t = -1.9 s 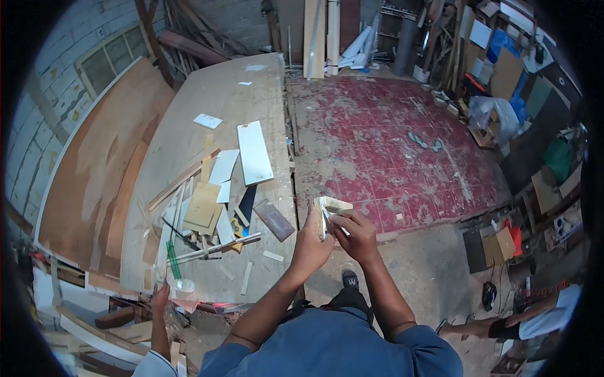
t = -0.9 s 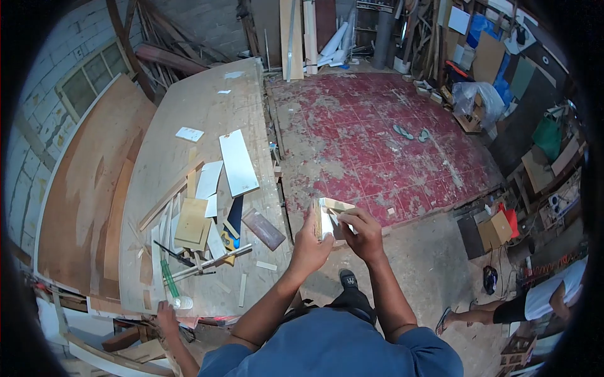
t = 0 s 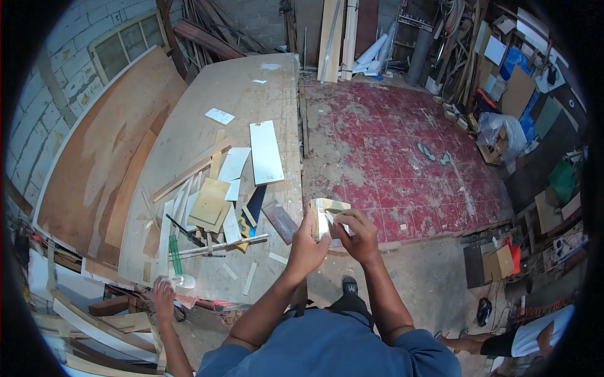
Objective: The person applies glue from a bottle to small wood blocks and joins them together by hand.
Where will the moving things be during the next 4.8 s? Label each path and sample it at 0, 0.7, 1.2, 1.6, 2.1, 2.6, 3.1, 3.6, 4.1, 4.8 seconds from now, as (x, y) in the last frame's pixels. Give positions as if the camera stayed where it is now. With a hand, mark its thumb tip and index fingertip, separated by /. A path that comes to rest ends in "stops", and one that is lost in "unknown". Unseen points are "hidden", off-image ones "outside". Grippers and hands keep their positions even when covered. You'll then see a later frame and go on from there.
white panel with wood edging: (328, 217) (320, 218) (252, 241) (229, 258) (225, 259) (228, 258) (229, 259) (229, 260) (235, 263) (228, 271)
thin wooden glue stick: (334, 216) (341, 204) (265, 230) (236, 249) (233, 249) (235, 251) (236, 248) (239, 247) (246, 245) hidden
left hand: (326, 234)/(310, 205) (304, 238)/(310, 212) (241, 267)/(241, 239) (222, 284)/(216, 256) (219, 286)/(213, 258) (221, 284)/(215, 256) (223, 285)/(217, 257) (223, 285)/(217, 258) (231, 279)/(223, 259) (229, 278)/(222, 264)
right hand: (339, 225)/(340, 218) (352, 207)/(346, 199) (271, 231)/(261, 226) (245, 243)/(236, 240) (244, 242)/(233, 240) (244, 247)/(233, 244) (243, 244)/(233, 240) (251, 240)/(237, 238) (255, 241)/(243, 239) (244, 264)/(232, 263)

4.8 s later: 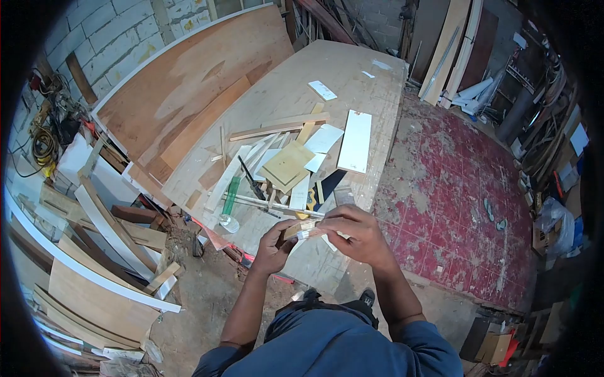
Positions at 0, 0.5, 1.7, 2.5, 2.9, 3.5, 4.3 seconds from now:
white panel with wood edging: (306, 231) (321, 223) (338, 244) (310, 268) stops
thin wooden glue stick: hidden hidden (371, 251) (330, 282) (328, 276) (328, 264) hidden
red utility knife: hidden hidden (266, 221) (266, 221) (272, 219) (270, 222) (285, 222)
left hand: (297, 239)/(297, 222) (304, 235)/(300, 216) (323, 242)/(324, 237) (279, 253)/(285, 252) (260, 220)/(261, 214) (262, 231)/(261, 225) (276, 238)/(274, 228)
right hand: (330, 230)/(323, 224) (355, 218)/(351, 212) (364, 252)/(368, 247) (322, 277)/(334, 276) (322, 273)/(334, 270) (326, 265)/(331, 257) (280, 227)/(279, 231)

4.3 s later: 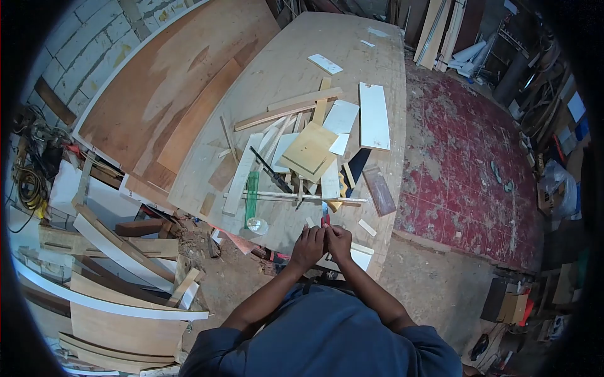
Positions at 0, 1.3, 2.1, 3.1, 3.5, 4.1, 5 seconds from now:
red utility knife: (326, 217) (287, 199) (285, 204) (229, 199) (219, 197) (211, 188) (218, 192)
left hand: (325, 240)/(322, 230) (280, 220)/(274, 219) (277, 225)/(281, 227) (226, 212)/(239, 209) (221, 208)/(233, 206) (206, 193)/(205, 196) (239, 246)/(241, 244)
right hand: (325, 226)/(324, 229) (284, 209)/(278, 211) (284, 202)/(277, 206) (229, 218)/(227, 208) (222, 215)/(222, 205) (285, 226)/(289, 221) (323, 258)/(334, 253)

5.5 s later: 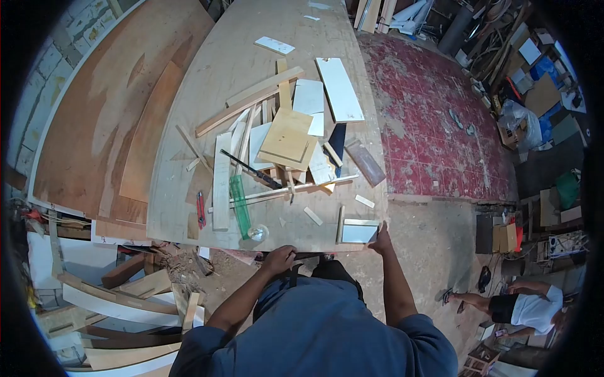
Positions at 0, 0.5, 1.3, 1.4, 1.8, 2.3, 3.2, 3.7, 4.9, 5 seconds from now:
white panel with wood edging: (360, 232) (361, 231) (330, 225) (317, 227) (306, 226) (316, 223) stops
small clear glue container: (258, 233) (258, 233) (258, 233) (258, 233) (258, 233) (258, 233) (279, 241) (286, 241) stops
left hand: (295, 255)/(295, 251) (342, 243)/(338, 237) (315, 248)/(310, 242) (303, 249)/(298, 243) (298, 250)/(291, 241) (304, 246)/(296, 235) (290, 243)/(273, 237) (295, 252)/(280, 246) (302, 249)/(298, 244) (298, 254)/(295, 250)
right hand: (367, 247)/(386, 220) (373, 239)/(373, 236) (346, 229)/(347, 223) (333, 227)/(333, 221) (325, 223)/(325, 218) (335, 222)/(335, 216) (305, 227)/(299, 221) (322, 228)/(323, 223) (329, 248)/(323, 248) (327, 247)/(323, 244)

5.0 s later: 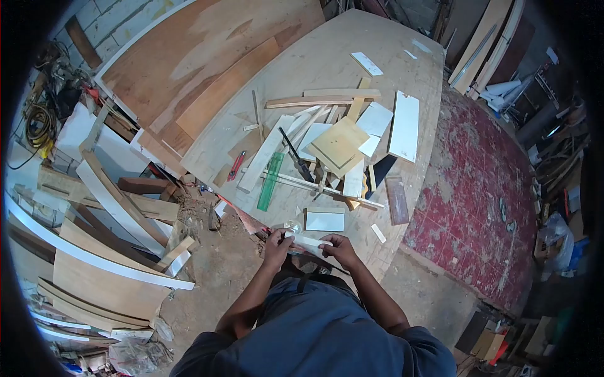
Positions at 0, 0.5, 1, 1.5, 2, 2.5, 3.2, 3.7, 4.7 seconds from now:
thin wooden glue stick: hidden hidden hidden (299, 223) (293, 223) (291, 222) (302, 216) (307, 197) (309, 192)
small pale wood block: (309, 242) (309, 240) (306, 243) (262, 239) (271, 229) (272, 228) (267, 226) (283, 224) (290, 222)
left hand: (292, 238)/(293, 233) (290, 247)/(291, 239) (291, 255)/(295, 248) (258, 237)/(267, 239) (273, 233)/(278, 232) (266, 228)/(275, 226) (260, 228)/(266, 226) (275, 223)/(286, 221) (283, 217)/(293, 217)
right hand: (321, 247)/(319, 243) (326, 246)/(328, 243) (314, 238)/(314, 237) (296, 225)/(296, 215) (291, 224)/(290, 220) (288, 224)/(289, 219) (314, 211)/(312, 207) (319, 197)/(318, 190) (321, 193)/(320, 186)

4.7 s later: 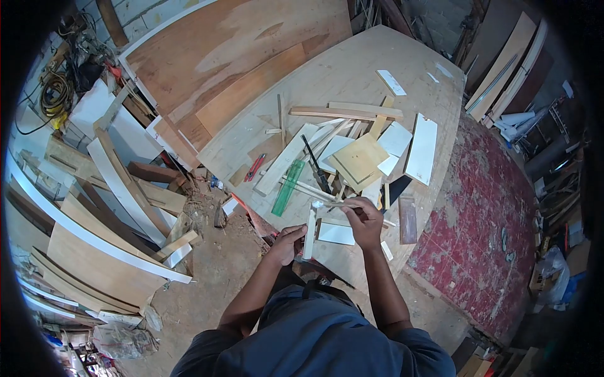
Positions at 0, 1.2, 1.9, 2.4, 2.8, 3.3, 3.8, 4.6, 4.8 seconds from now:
thin wooden glue stick: (337, 205) (347, 203) (344, 203) (345, 203) (351, 200) (347, 201) (346, 203) (346, 225) (351, 225)
small pale wood block: (311, 231) (314, 230) (315, 229) (316, 230) (316, 230) (316, 230) (316, 231) (306, 204) (306, 202)
left hand: (305, 225)/(314, 227) (308, 226)/(318, 225) (309, 225)/(319, 226) (311, 226)/(320, 225) (311, 226)/(320, 225) (311, 226)/(320, 227) (312, 227)/(320, 226) (302, 207)/(309, 200) (302, 204)/(307, 195)
right hand: (347, 207)/(348, 201) (357, 205)/(358, 198) (356, 205)/(357, 198) (358, 206)/(358, 200) (361, 205)/(362, 198) (356, 206)/(357, 199) (354, 208)/(356, 201) (363, 221)/(363, 219) (367, 223)/(367, 222)

